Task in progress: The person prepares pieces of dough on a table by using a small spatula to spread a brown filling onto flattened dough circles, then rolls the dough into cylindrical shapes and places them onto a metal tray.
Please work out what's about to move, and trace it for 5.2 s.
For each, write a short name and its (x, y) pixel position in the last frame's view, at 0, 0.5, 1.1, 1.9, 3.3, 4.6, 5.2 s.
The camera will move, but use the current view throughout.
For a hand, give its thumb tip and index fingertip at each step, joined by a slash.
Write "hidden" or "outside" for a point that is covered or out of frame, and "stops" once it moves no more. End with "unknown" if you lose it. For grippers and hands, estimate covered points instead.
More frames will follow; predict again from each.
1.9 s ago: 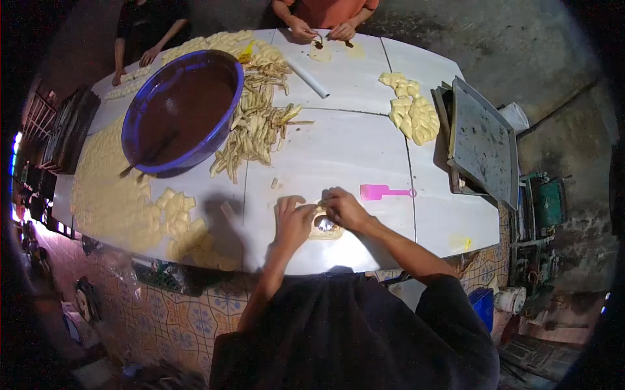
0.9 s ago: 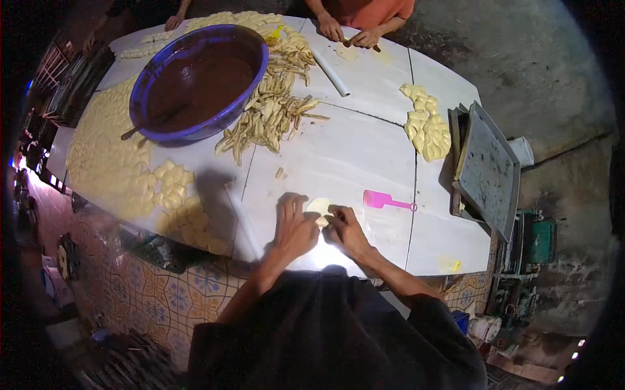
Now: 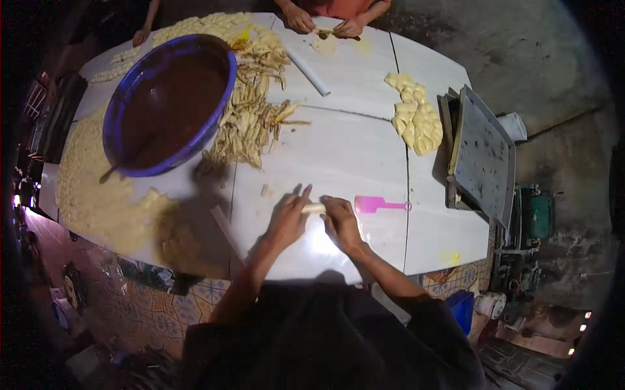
pink plastic spatula: (378, 205) (378, 205) (378, 205) (378, 205) (378, 205) (195, 137) (193, 135)
white pipe rolling pin: (230, 237) (230, 237) (230, 237) (230, 237) (312, 244) (241, 241) (251, 237)
pale yellow dough piece: (314, 209) (316, 264) stops
pale yellow dough piece: hidden hidden (215, 264) (322, 234) (317, 221) stops
left hand: (306, 211)/(308, 184) (264, 260)/(255, 243) (220, 269)/(203, 250) (310, 234)/(310, 225) (298, 250)/(302, 237) (254, 250)/(246, 228) (263, 254)/(259, 234)
right hand: (323, 213)/(325, 195) (318, 223)/(321, 198) (221, 269)/(212, 259) (323, 235)/(321, 221) (341, 250)/(340, 236) (215, 129)/(208, 123) (201, 129)/(204, 129)

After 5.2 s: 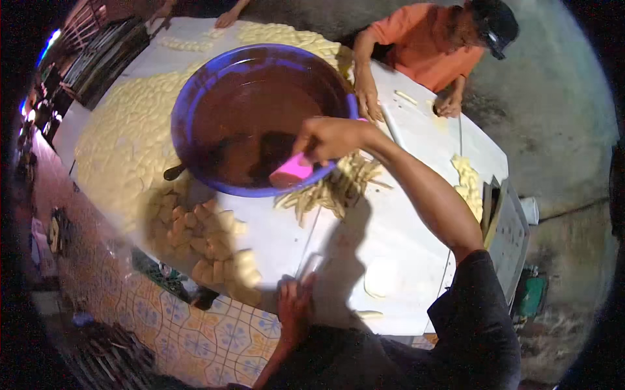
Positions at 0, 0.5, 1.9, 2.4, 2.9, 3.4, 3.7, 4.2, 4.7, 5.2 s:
pink plastic spatula: (298, 167) (381, 284) hidden (430, 263) stops
pale yellow dough piece: (381, 278) (381, 278) (381, 278) (381, 278) (377, 276) (379, 273) (381, 274) (381, 251) (374, 294) (365, 306)
banana strip: hidden hidden (357, 191) (367, 269) (370, 275) hidden hidden hidden hidden hidden
left hand: (307, 293)/(312, 274) (298, 280)/(304, 260) (294, 272)/(294, 250) (352, 273)/(361, 260) (363, 271)/(368, 268) (367, 269)/(369, 267) (366, 272)/(376, 259) (377, 233)/(366, 208) (355, 291)/(363, 280) (343, 305)/(341, 291)
right hand: (307, 163)/(305, 162) (380, 290)/(378, 277) (354, 207)/(348, 199) (381, 271)/(378, 262) (381, 276)/(378, 271) (385, 271)/(384, 269) (376, 278)/(377, 268) (384, 237)/(394, 221) (377, 298)/(372, 283) (350, 308)/(350, 295)

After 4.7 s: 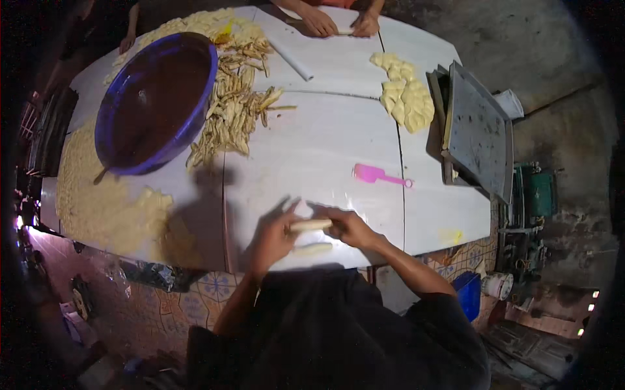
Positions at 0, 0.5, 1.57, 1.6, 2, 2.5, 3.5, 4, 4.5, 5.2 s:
pink plastic spatula: (378, 175) (378, 175) (378, 175) (378, 175) (378, 175) (378, 175) (378, 175) (378, 175) (378, 175) (363, 172)
white pipe rolling pin: (231, 236) (231, 236) (231, 236) (231, 236) (231, 236) (231, 236) (231, 236) (299, 215) (310, 208) (245, 214)
pale yellow dough piece: (312, 250) (301, 246) (452, 141) stops
pale yellow dough piece: (311, 225) (304, 241) (457, 143) stops
pale yellow dough piece: hidden hidden hidden hidden (184, 231) (270, 204) (312, 216) stops
left hand: (298, 228)/(301, 213) (294, 247)/(288, 232) (195, 277)/(195, 270) (189, 283)/(188, 276) (193, 260)/(178, 245) (215, 250)/(187, 238) (321, 248)/(301, 208) (291, 219)/(293, 205) (305, 186)/(291, 162) (251, 215)/(245, 197)
right hand: (329, 230)/(317, 214) (305, 248)/(297, 234) (296, 223)/(297, 196) (285, 224)/(287, 195) (194, 238)/(197, 223) (278, 213)/(265, 194) (323, 230)/(321, 209) (328, 216)/(327, 201) (326, 191)/(321, 177) (369, 178)/(373, 170)

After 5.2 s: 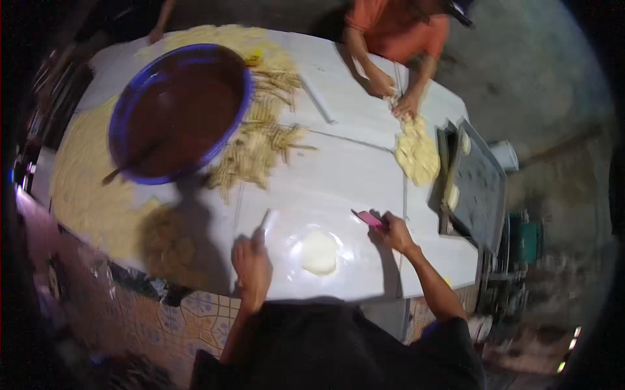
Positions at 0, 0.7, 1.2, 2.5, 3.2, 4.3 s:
pink plastic spatula: (373, 220) (204, 156) (324, 242) (381, 217) stops
white pipe rolling pin: (259, 244) (258, 247) (255, 247) (247, 246) (248, 262) (248, 262)
banana strip: hidden hidden hidden (264, 179) (322, 246) hidden
left hand: (263, 245)/(260, 227) (272, 261)/(265, 236) (263, 252)/(257, 230) (252, 251)/(242, 231) (311, 243)/(313, 237) (310, 259)/(311, 244)
right hand: (376, 226)/(380, 218) (209, 153)/(210, 149) (343, 246)/(327, 243) (266, 187)/(269, 184) (338, 248)/(333, 241) (329, 256)/(329, 248)

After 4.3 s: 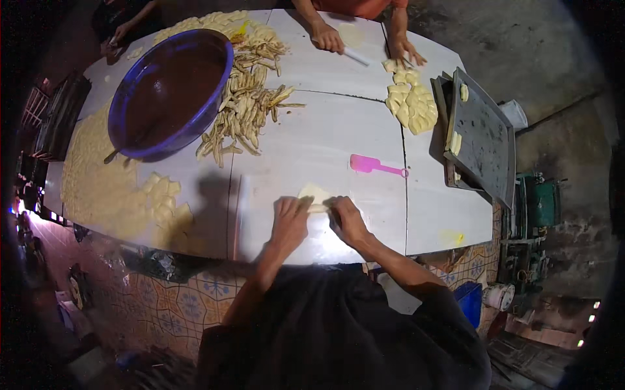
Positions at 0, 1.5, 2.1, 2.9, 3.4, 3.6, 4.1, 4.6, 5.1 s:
pink plastic spatula: (375, 166) (375, 166) (375, 166) (375, 166) (375, 166) (375, 166) (375, 166) (365, 157) (198, 116)
white pipe rolling pin: (239, 216) (239, 216) (239, 216) (239, 216) (315, 211) (311, 206) (314, 175) (259, 176) (235, 201)
pale yellow dough piece: (315, 202) hidden hidden (317, 243) stops
pale yellow dough piece: hidden hidden (266, 223) (318, 212) (313, 201) stops
left hand: (309, 218)/(309, 201) (191, 255)/(182, 243) (260, 221)/(262, 211) (327, 226)/(315, 191) (301, 219)/(306, 204) (293, 213)/(299, 197) (303, 148)/(293, 125) (266, 184)/(264, 159) (241, 222)/(236, 199)
right hand: (329, 212)/(328, 204) (229, 223)/(223, 213) (278, 225)/(259, 206) (322, 222)/(320, 199) (339, 213)/(335, 199) (335, 211)/(332, 197) (337, 162)/(338, 150) (368, 160)/(375, 156) (202, 113)/(202, 110)

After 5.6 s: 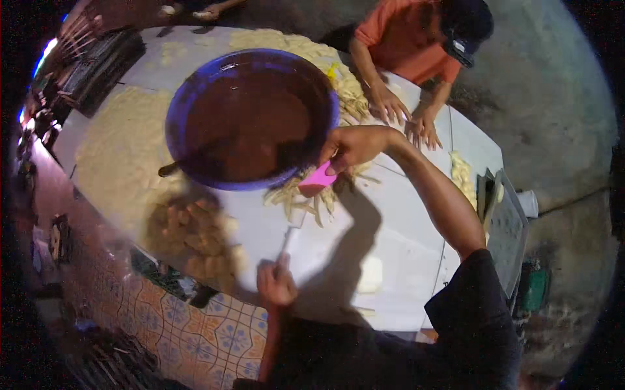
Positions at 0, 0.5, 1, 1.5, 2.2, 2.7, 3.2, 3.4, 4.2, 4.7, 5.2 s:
pink plastic spatula: (320, 177) (373, 280) (403, 272) (415, 266) stops
pale yellow dough piece: (357, 311) (357, 311) (357, 311) (357, 311) (357, 311) (357, 311) (357, 311) (357, 311) (360, 310) (342, 303) (502, 252)
pale yellow dough piece: (368, 274) (368, 274) (368, 274) (368, 274) (368, 274) (369, 267) (365, 263) (364, 265) (366, 305) (348, 300) (504, 253)
banana strip: hidden hidden hidden (309, 204) (361, 268) hidden hidden hidden hidden hidden hidden
left hand: (286, 271)/(286, 251) (279, 262)/(280, 240) (267, 271)/(262, 253) (281, 268)/(275, 250) (352, 266)/(353, 263) (354, 270)/(355, 268) (350, 269)/(353, 259) (354, 273)/(348, 251) (339, 304)/(352, 291) (331, 297)/(328, 284) (400, 285)/(393, 269)
right hand: (331, 173)/(326, 176) (369, 289)/(370, 273) (407, 262)/(411, 251) (320, 213)/(322, 201) (371, 271)/(366, 265) (373, 274)/(373, 267) (374, 268)/(375, 260) (361, 273)/(373, 252) (376, 309)/(370, 299) (343, 304)/(341, 290) (504, 253)/(500, 246)

